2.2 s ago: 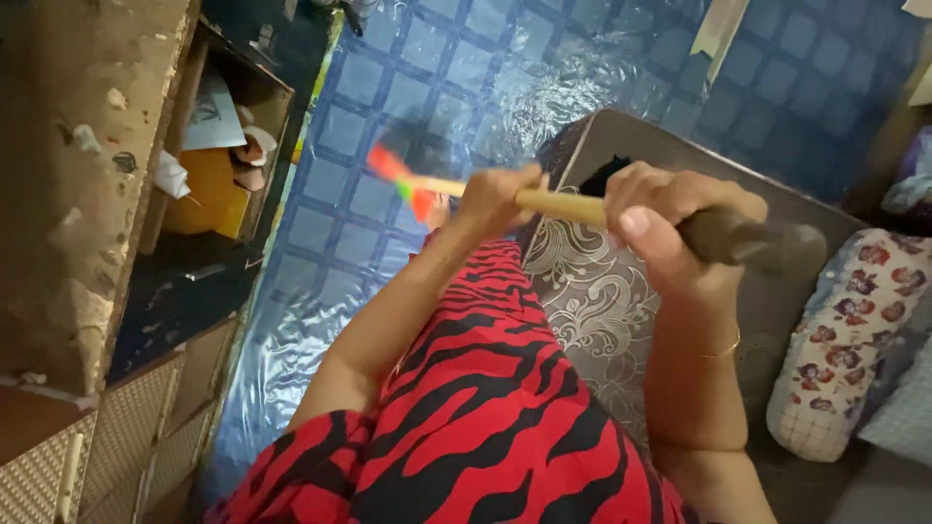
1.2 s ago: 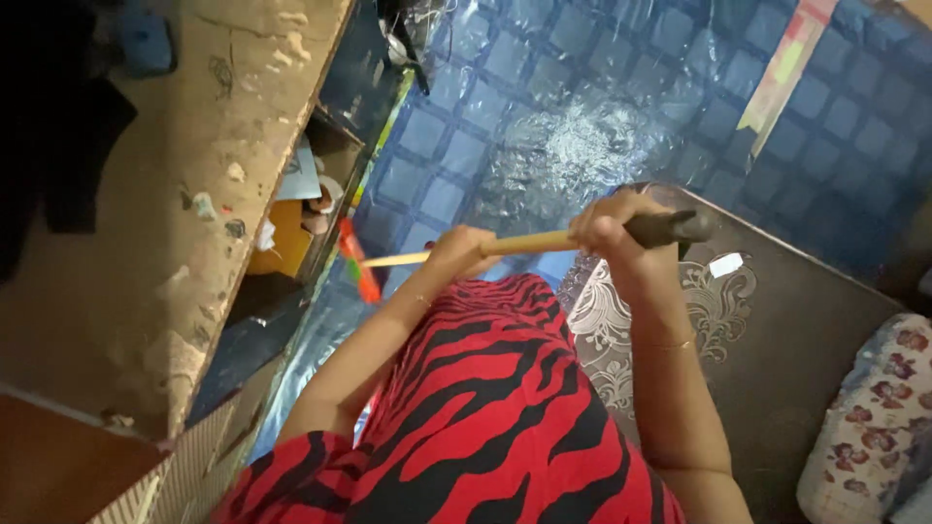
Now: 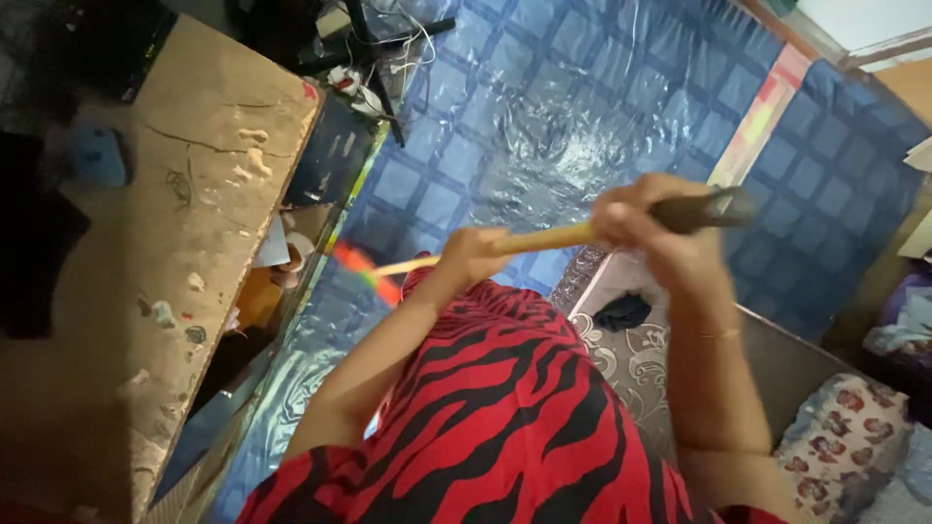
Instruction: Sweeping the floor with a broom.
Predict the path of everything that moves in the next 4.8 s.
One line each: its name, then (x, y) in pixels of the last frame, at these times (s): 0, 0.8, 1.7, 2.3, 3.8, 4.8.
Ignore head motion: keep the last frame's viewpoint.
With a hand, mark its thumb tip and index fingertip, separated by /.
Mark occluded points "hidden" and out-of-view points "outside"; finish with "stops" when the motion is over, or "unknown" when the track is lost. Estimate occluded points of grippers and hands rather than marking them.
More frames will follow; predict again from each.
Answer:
broom with yellow handle and orange head: (513, 243) (590, 87) (633, 212) (604, 254) (698, 114) (726, 28)
left hand: (514, 256)/(500, 251) (588, 125)/(578, 119) (594, 240)/(605, 235) (553, 277)/(562, 275) (653, 142)/(650, 136) (670, 66)/(667, 58)
right hand: (611, 218)/(637, 244) (653, 134)/(695, 148) (690, 292)/(714, 295) (651, 282)/(685, 310) (761, 187)/(777, 195) (811, 95)/(824, 99)

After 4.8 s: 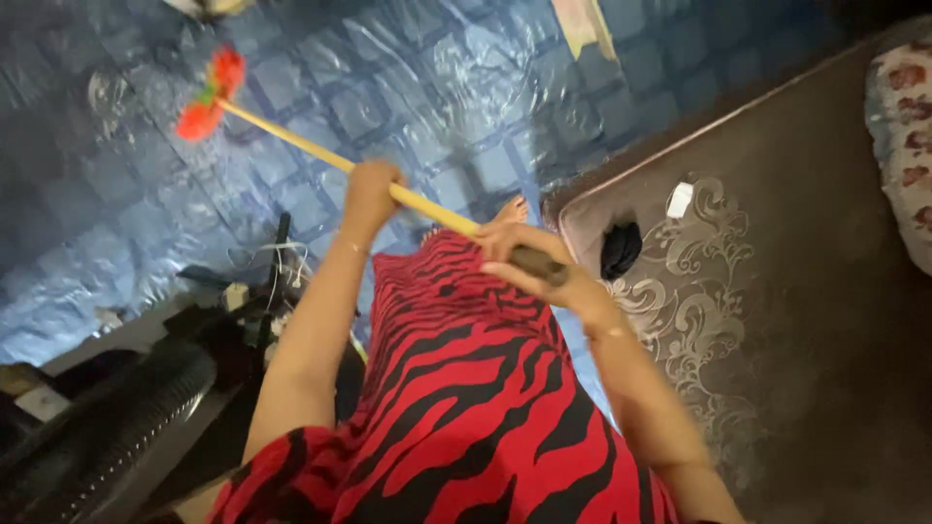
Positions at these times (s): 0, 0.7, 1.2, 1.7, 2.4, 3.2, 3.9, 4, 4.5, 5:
broom with yellow handle and orange head: (400, 194) (741, 111) (663, 68) outside outside outside outside outside outside outside
left hand: (414, 185)/(404, 184) (709, 132)/(677, 136) (633, 88)/(617, 95) (871, 62)/(840, 66) (733, 31)/(732, 27) outside outside outside outside outside
right hand: (493, 266)/(504, 261) (929, 145)/outside (869, 78)/(851, 77) outside outside outside outside outside outside outside

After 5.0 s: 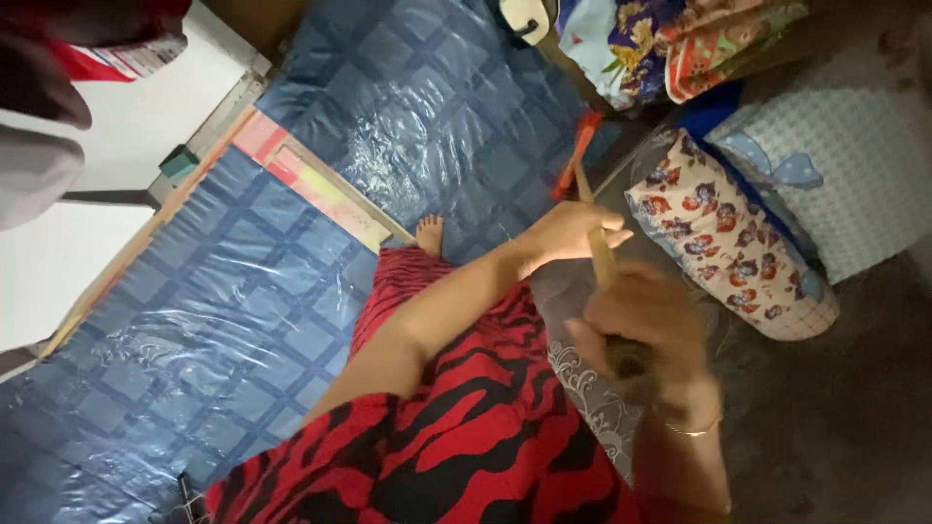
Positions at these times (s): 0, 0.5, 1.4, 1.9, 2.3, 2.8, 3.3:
broom with yellow handle and orange head: (599, 240) (481, 162) (574, 64) (486, 15) outside (270, 149) outside
left hand: (629, 245)/(603, 242) (486, 169)/(479, 172) (563, 67)/(549, 78) (495, 26)/(479, 31) outside (296, 161)/(286, 159) outside
right hand: (600, 339)/(617, 342) (636, 148)/(643, 137) (692, 28)/(714, 16) outside outside (305, 65)/(306, 58) outside

